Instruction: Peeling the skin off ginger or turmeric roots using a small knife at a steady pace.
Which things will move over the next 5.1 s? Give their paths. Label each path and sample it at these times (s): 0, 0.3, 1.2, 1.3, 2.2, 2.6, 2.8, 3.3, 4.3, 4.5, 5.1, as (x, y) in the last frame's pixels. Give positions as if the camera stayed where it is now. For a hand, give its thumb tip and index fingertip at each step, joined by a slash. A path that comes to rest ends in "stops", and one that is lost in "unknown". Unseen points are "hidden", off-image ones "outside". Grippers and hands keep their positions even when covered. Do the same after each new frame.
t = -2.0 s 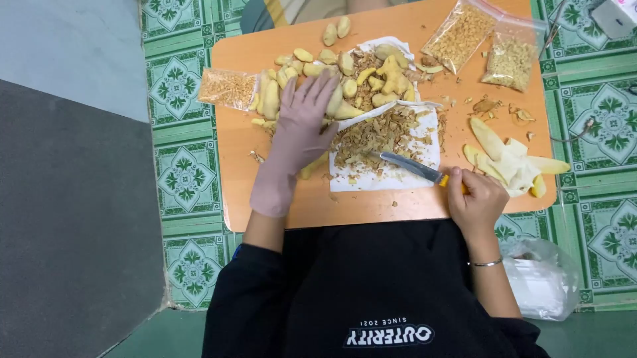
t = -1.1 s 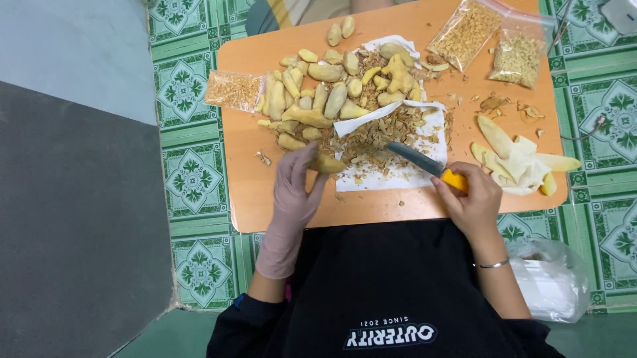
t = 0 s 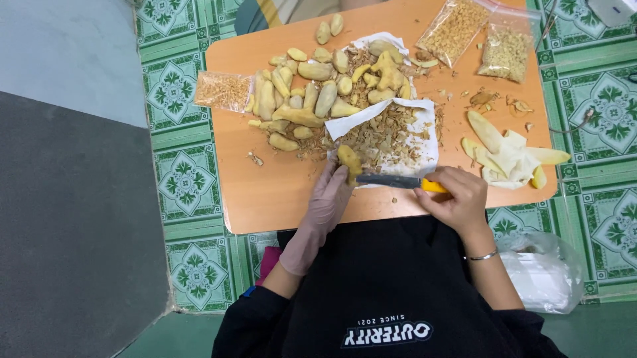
small knife with yellow handle: (407, 182) (402, 185) (412, 170) (410, 171) (409, 186) (409, 174) (408, 182) (412, 160) (396, 186) (398, 182) (395, 191)
elongated yellow ginger root: (349, 163) (352, 166) (356, 176) (354, 174) (357, 174) (344, 172) (348, 166) (352, 165) (345, 157) (344, 157) (357, 167)
left hand: (345, 167)/(347, 144) (345, 164)/(346, 145) (347, 166)/(354, 151) (343, 165)/(350, 148) (348, 174)/(356, 154) (335, 172)/(344, 149) (342, 173)/(344, 148) (352, 177)/(346, 143) (347, 178)/(335, 137) (350, 177)/(332, 136) (346, 172)/(347, 139)
right hand: (414, 186)/(428, 182) (409, 188)/(425, 183) (419, 176)/(433, 175) (421, 176)/(431, 176) (419, 186)/(427, 188) (424, 177)/(423, 187) (419, 187)/(422, 189) (425, 172)/(427, 166) (406, 189)/(409, 181) (408, 187)/(408, 179) (402, 196)/(415, 187)

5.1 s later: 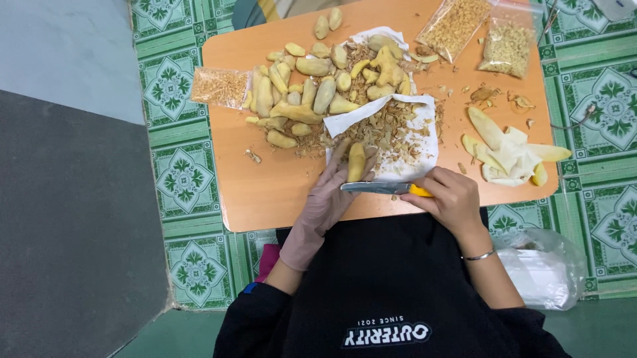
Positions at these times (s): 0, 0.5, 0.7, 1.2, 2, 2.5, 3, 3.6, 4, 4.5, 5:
small knife with yellow handle: (395, 188) (397, 188) (401, 180) (400, 183) (401, 178) (410, 165) (405, 180) (402, 180) (404, 177) (423, 157) (409, 179)
elongated yellow ginger root: (356, 163) (358, 163) (361, 166) (357, 166) (362, 168) (377, 183) (370, 173) (361, 167) (360, 166) (361, 170) (366, 168)
left hand: (345, 169)/(347, 135) (348, 175)/(355, 143) (349, 178)/(357, 147) (349, 175)/(352, 139) (356, 183)/(358, 141) (379, 202)/(378, 158) (372, 187)/(369, 148) (376, 188)/(354, 150) (377, 186)/(353, 151) (374, 187)/(353, 151) (368, 184)/(359, 145)
right hand: (402, 192)/(416, 183) (405, 193)/(419, 186) (409, 187)/(423, 182) (406, 187)/(420, 183) (407, 185)/(422, 180) (413, 176)/(428, 174) (408, 187)/(425, 183) (409, 187)/(425, 182) (409, 185)/(426, 181) (426, 164)/(437, 173) (416, 180)/(432, 185)

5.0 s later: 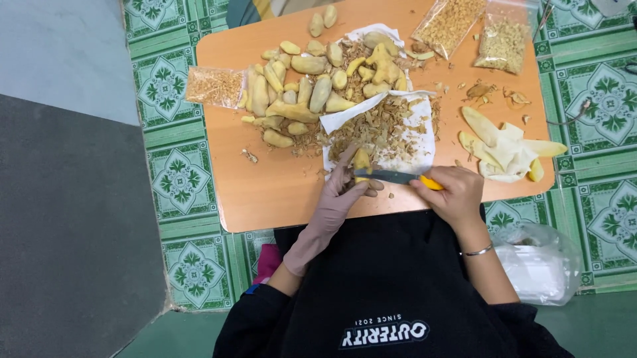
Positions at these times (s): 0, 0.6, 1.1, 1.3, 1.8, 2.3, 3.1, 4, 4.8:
small knife with yellow handle: (405, 178) (402, 177) (422, 163) (413, 181) (401, 183) (401, 183) (382, 188) (385, 182) (392, 177)
left hand: (365, 183)/(355, 144) (364, 186)/(359, 147) (377, 197)/(366, 149) (365, 186)/(355, 145) (363, 178)/(358, 143) (361, 177)/(356, 143) (370, 186)/(368, 152) stops
right hand: (412, 179)/(428, 184) (405, 184)/(428, 181) (425, 168)/(440, 181) (419, 178)/(429, 185) (410, 177)/(428, 184) (410, 178)/(428, 185) (390, 178)/(411, 184) (397, 172)/(417, 180) (401, 168)/(423, 174)

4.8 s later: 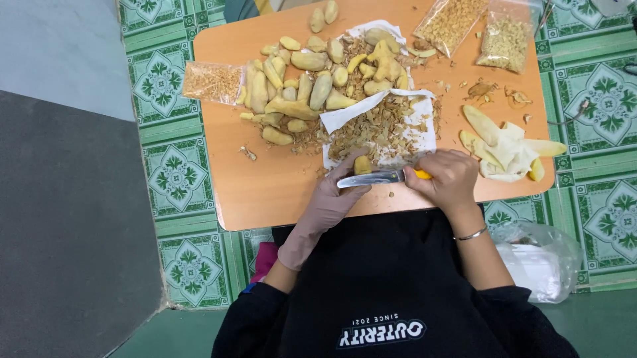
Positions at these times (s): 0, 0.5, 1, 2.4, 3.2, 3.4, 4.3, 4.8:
small knife with yellow handle: (392, 176) (392, 170) (395, 173) (402, 171) (406, 176) (407, 172) (407, 169) (410, 146)
elongated yellow ginger root: (362, 167) (362, 169) (363, 171) (366, 175) (368, 170) (369, 172) (367, 172) (373, 178)
left hand: (371, 186)/(363, 151) (373, 189)/(365, 150) (369, 191)/(364, 149) (375, 193)/(366, 154) (370, 188)/(370, 152) (371, 190)/(371, 152) (369, 190)/(368, 152) (378, 198)/(376, 158)
right hand: (402, 168)/(424, 173) (404, 161)/(424, 169) (405, 161)/(428, 169) (414, 158)/(436, 174) (419, 164)/(437, 177) (422, 159)/(439, 174) (423, 157)/(436, 173) (426, 141)/(428, 166)

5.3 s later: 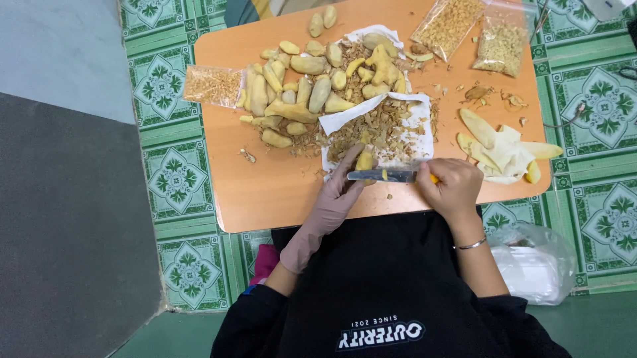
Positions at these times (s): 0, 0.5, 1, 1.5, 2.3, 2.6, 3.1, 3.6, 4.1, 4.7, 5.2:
small knife with yellow handle: (403, 176) (403, 176) (416, 154) (406, 176) (407, 180) (413, 168) (407, 178) (406, 179) (396, 158) (417, 178) (403, 187)
elongated yellow ginger root: (365, 166) (363, 168) (373, 179) (370, 174) (369, 178) (373, 186) (371, 178) (369, 179) (381, 190) (366, 181) (365, 171)
left hand: (364, 178)/(361, 141) (369, 184)/(363, 147) (375, 197)/(374, 158) (374, 194)/(369, 154) (382, 197)/(373, 159) (381, 204)/(379, 172) (383, 200)/(374, 163) (382, 200)/(374, 161) (389, 210)/(387, 174) (381, 197)/(373, 158) (375, 192)/(361, 146)
right hand: (422, 160)/(431, 181) (426, 163)/(433, 180) (442, 151)/(448, 179) (428, 159)/(436, 179) (427, 161)/(434, 181) (437, 155)/(445, 181) (429, 158)/(440, 184) (429, 161)/(438, 183) (422, 148)/(427, 172) (443, 159)/(439, 184) (422, 168)/(426, 186)

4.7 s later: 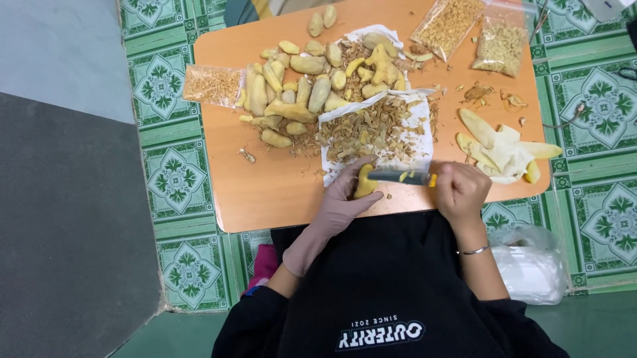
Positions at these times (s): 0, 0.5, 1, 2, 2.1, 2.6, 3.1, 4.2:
small knife with yellow handle: (416, 178) (402, 187) (404, 184) (424, 162) (414, 185) (408, 190) (413, 177) (414, 167)
left hand: (381, 198)/(372, 158) (374, 193)/(360, 147) (374, 194)/(361, 148) (380, 202)/(366, 149) (378, 203)/(362, 150) (381, 208)/(365, 153) stops
right hand: (442, 160)/(438, 184) (421, 168)/(425, 187) (429, 166)/(434, 188) (459, 157)/(454, 189) (433, 164)/(444, 193) (429, 167)/(443, 191) (443, 160)/(446, 188) (443, 159)/(447, 187)

